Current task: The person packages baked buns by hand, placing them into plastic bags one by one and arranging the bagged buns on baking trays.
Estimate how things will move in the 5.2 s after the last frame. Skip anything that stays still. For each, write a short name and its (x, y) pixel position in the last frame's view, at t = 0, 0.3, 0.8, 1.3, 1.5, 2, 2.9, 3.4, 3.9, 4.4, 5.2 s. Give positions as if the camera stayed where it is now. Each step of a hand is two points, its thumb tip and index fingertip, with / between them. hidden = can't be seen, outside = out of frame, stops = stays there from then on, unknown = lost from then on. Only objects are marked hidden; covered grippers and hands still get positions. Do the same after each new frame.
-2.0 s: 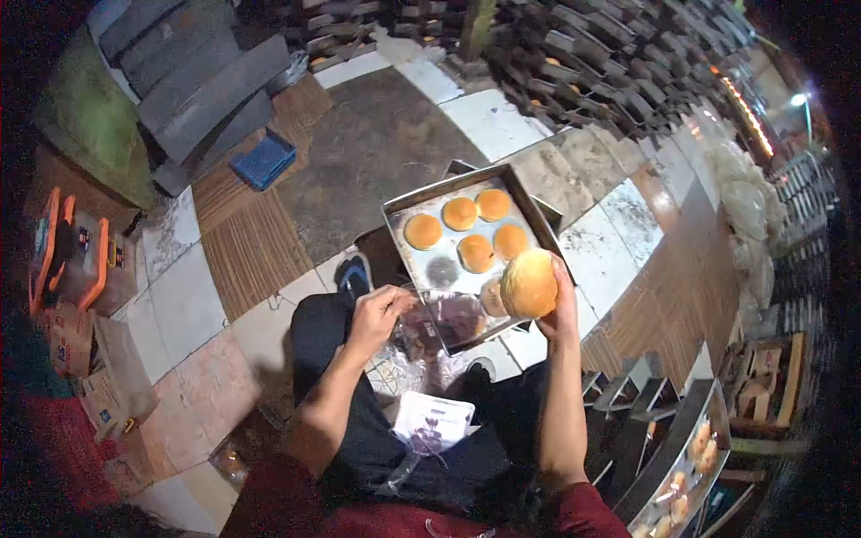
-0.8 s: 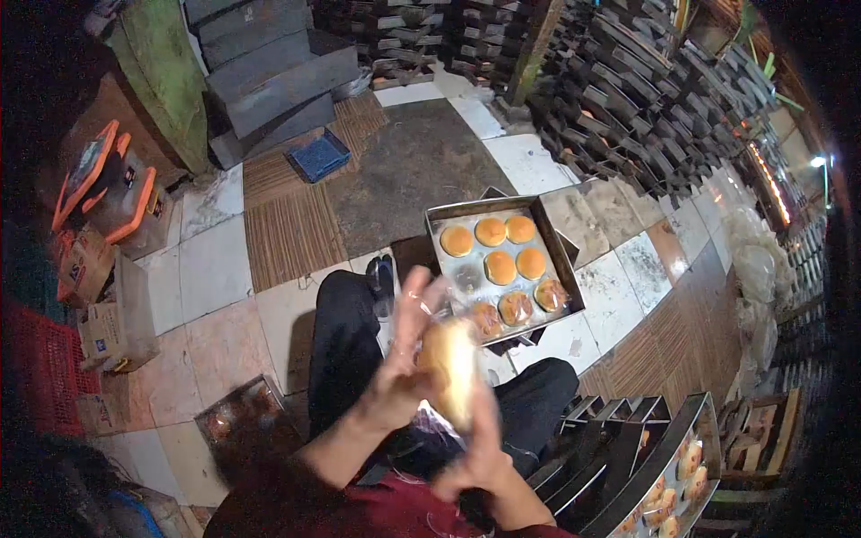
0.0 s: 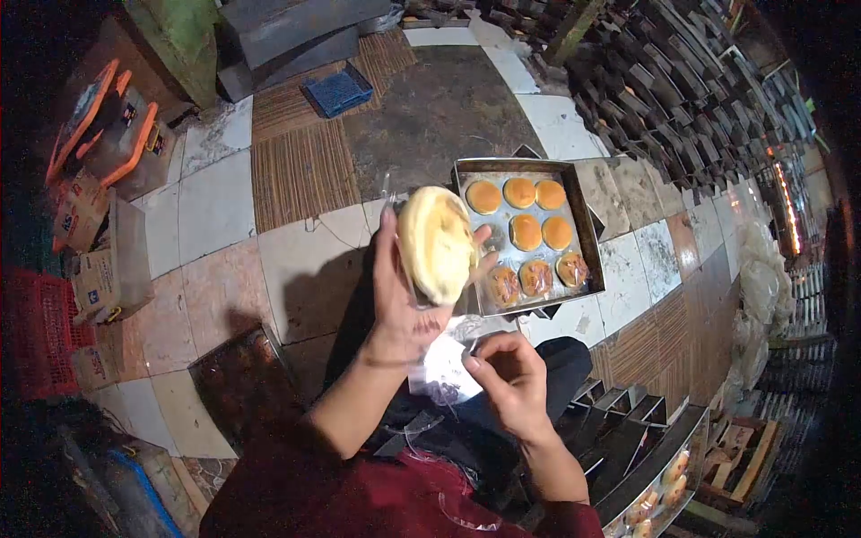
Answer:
round golden bun: (436, 245) (427, 230) (413, 384) (423, 384) (430, 366) (406, 370) (411, 307) (477, 268) (484, 241) stops
clear printed plastic bag: (436, 266) (431, 260) (413, 375) (423, 378) (430, 362) (409, 357) (411, 307) (477, 268) (484, 241) stops
clear printed plastic bag: hidden hidden hidden hidden hidden hidden hidden hidden hidden (453, 371) (459, 286)
left hand: (379, 213)/(449, 201) (384, 206)/(440, 197) (419, 442)/(455, 451) (417, 347)/(415, 333) (423, 343)/(425, 330) (393, 319)/(391, 327) (374, 314)/(377, 322) (343, 326)/(349, 292) (328, 342)/(325, 352) (426, 313)/(427, 290) (438, 267)/(439, 277)
right hand: (467, 368)/(478, 353) (440, 489)/(438, 475) (435, 361)/(437, 342) (469, 381)/(471, 375) (483, 354)/(473, 353) (456, 330)/(449, 341) (462, 322)/(454, 343) (502, 272)/(533, 256) (447, 388)/(443, 367) (448, 388)/(473, 367) (520, 296)/(506, 279)

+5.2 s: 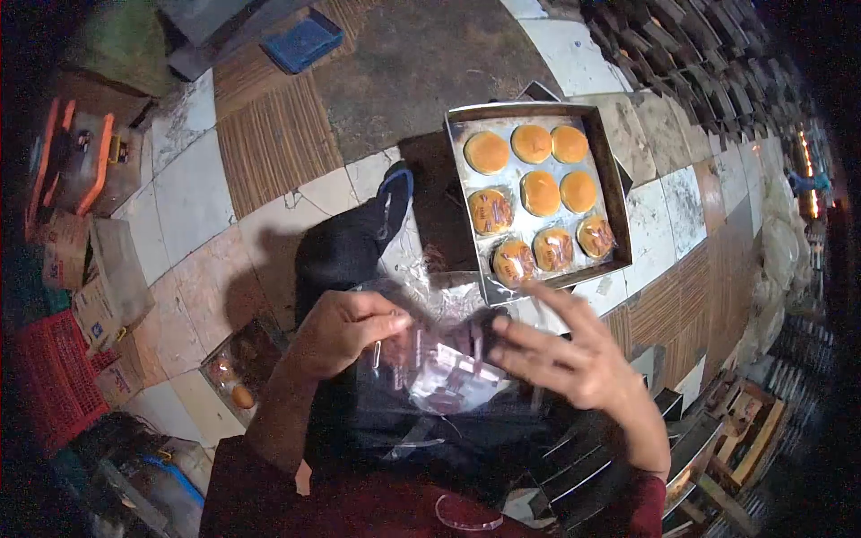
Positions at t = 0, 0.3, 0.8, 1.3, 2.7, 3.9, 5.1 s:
round golden bun: (540, 192) (540, 192) (543, 201) (530, 333) (446, 327) (532, 363) (420, 298)
clear printed plastic bag: (441, 356) (408, 220) (476, 272) (474, 278) (443, 296) (522, 333) (420, 291)
left hand: (411, 329)/(416, 335) (380, 205)/(408, 233) (426, 216)/(444, 223) (445, 306)/(407, 263) (307, 394)/(427, 382) (470, 418)/(510, 408) (363, 373)/(361, 375)
right hand: (527, 364)/(507, 348) (562, 168)/(564, 154) (570, 182)/(554, 178) (555, 368)/(585, 322) (467, 503)/(484, 488) (502, 482)/(605, 415) (487, 365)/(473, 381)

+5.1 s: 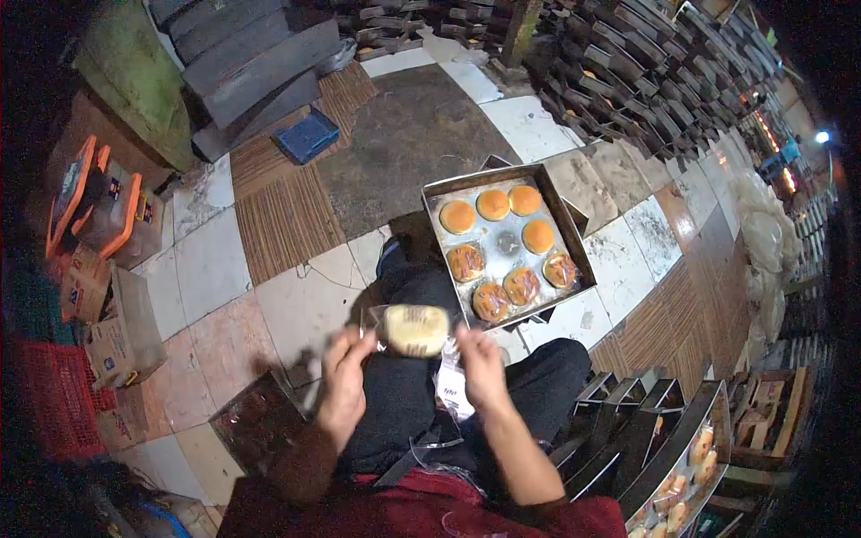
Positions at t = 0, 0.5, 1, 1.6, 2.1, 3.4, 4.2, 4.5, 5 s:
round golden bun: (414, 330) (463, 307) (501, 247) stops
round golden bun: (538, 237) (538, 237) (538, 237) (538, 237) (538, 237) (530, 234) (502, 355) (536, 390) (416, 321)
clear printed plastic bag: (414, 330) (463, 307) (501, 247) stops
clear printed plastic bag: hidden hidden hidden (449, 393) (445, 390) (462, 222) (503, 315) (517, 364) (426, 343)
left hand: (369, 339)/(367, 342) (320, 382)/(336, 370) (408, 387)/(420, 384) (367, 355)/(379, 355) (412, 356)/(422, 363) (430, 207)/(437, 227) (528, 306)/(492, 257) (464, 391)/(481, 298) (351, 274)/(417, 266)
right hand: (459, 330)/(453, 347) (458, 328)/(482, 282) (437, 426)/(429, 410) (440, 426)/(435, 411) (461, 375)/(465, 373) (540, 219)/(543, 226) (461, 433)/(518, 354) (480, 467)/(535, 378) (428, 474)/(435, 452)

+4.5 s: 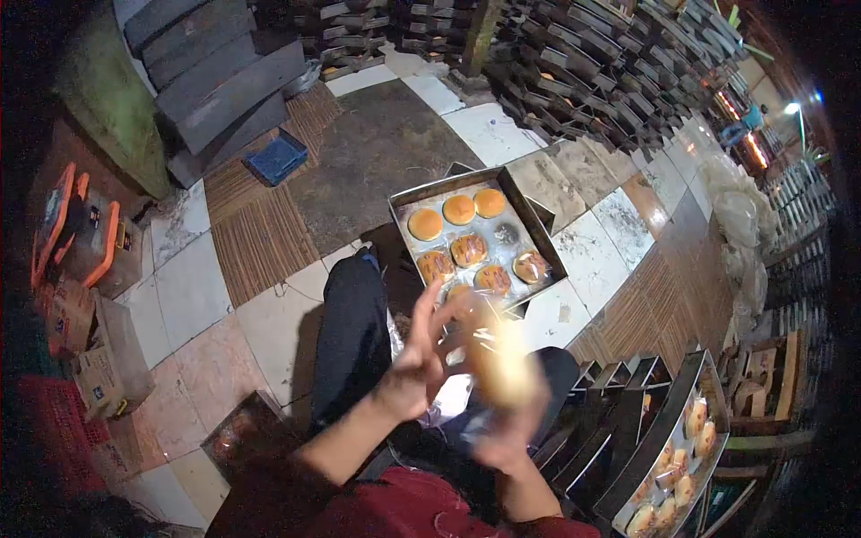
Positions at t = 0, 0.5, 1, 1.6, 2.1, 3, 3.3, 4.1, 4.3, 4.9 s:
round golden bun: (500, 360) (400, 298) (396, 289) (392, 394) (396, 380) (435, 311) (505, 228) stops
clear printed plastic bag: (484, 343) (412, 324) (403, 306) (392, 375) (399, 374) (435, 311) (505, 228) stops
clear printed plastic bag: hidden hidden hidden hidden hidden hidden hidden (410, 360) (377, 330) (388, 233)
left hand: (429, 363)/(443, 285) (320, 268)/(378, 255) (332, 265)/(378, 261) (346, 384)/(356, 373) (347, 361)/(343, 360) (296, 362)/(308, 353) (321, 365)/(329, 353) (364, 353)/(404, 372) (308, 283)/(374, 297) (368, 236)/(378, 243)
right hand: (457, 443)/(499, 350) (410, 458)/(412, 432) outside/(453, 536) (407, 370)/(401, 371) (411, 369)/(411, 363) (431, 327)/(443, 294) (476, 333)/(482, 318) (451, 361)/(442, 338) (451, 351)/(430, 339) (461, 242)/(429, 225)

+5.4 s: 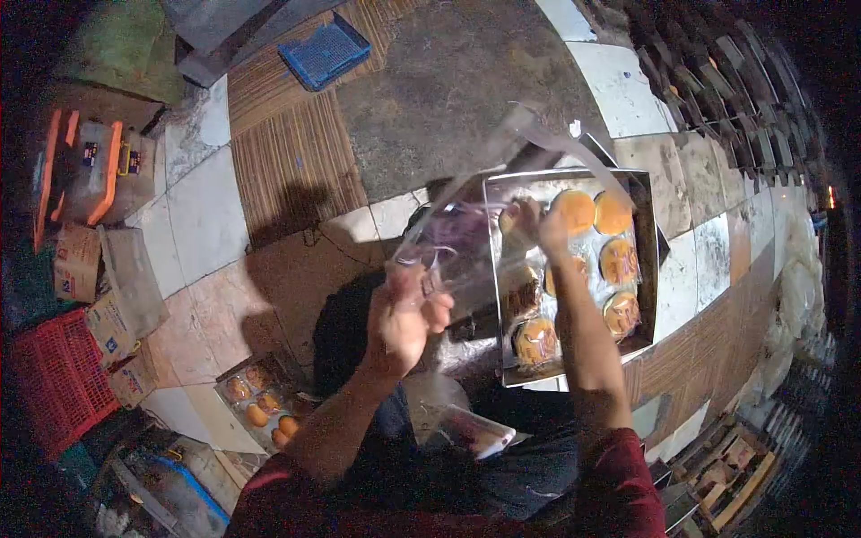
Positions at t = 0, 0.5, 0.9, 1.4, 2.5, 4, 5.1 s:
round golden bun: (518, 221) (615, 234) (569, 447) (504, 533) (469, 409) (431, 429) (522, 246)
clear printed plastic bag: (478, 222) (520, 286) (507, 373) (509, 409) (470, 343) (433, 403) (522, 246)
left hand: (408, 272)/(436, 287) (494, 328)/(496, 333) (508, 490)/(524, 457) outside outside (399, 530)/(403, 521) (407, 518)/(420, 511)
right hand: (529, 204)/(547, 200) (652, 247)/(623, 223) (577, 500)/(605, 456) outside outside (474, 527)/(473, 522) (458, 468)/(455, 451)

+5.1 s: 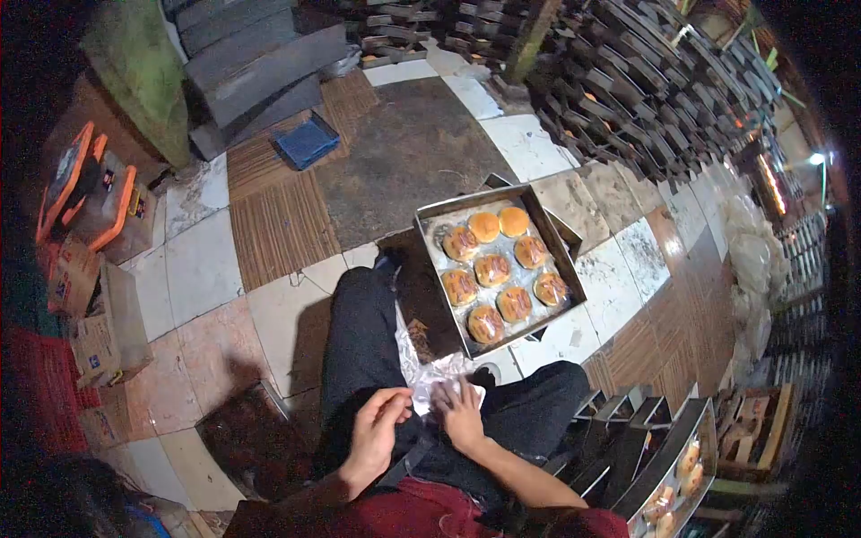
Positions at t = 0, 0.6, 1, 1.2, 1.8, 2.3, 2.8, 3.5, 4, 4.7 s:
round golden bun: (483, 226) (483, 226) (483, 226) (483, 226) (480, 223) (535, 187) (493, 335) (438, 316) (409, 318) (529, 359)
clear printed plastic bag: (444, 395) (444, 369) (467, 297) (471, 271) (449, 190) (474, 224) (464, 304) (441, 321) (417, 325) (528, 360)
left hand: (399, 399)/(409, 392) (393, 378)/(424, 394) (436, 272)/(445, 274) (438, 247)/(440, 252) (410, 194)/(420, 205) (442, 216)/(444, 224) (461, 305)/(434, 276) (400, 299)/(455, 309) (334, 293)/(375, 223) outside/(550, 517)
right hand: (443, 412)/(436, 395) (471, 375)/(475, 375) (530, 274)/(510, 275) (507, 249)/(502, 258) (476, 222)/(486, 216) (560, 170)/(535, 179) (477, 383)/(509, 335) (440, 376)/(442, 360) (463, 405)/(463, 393) (544, 399)/(562, 305)

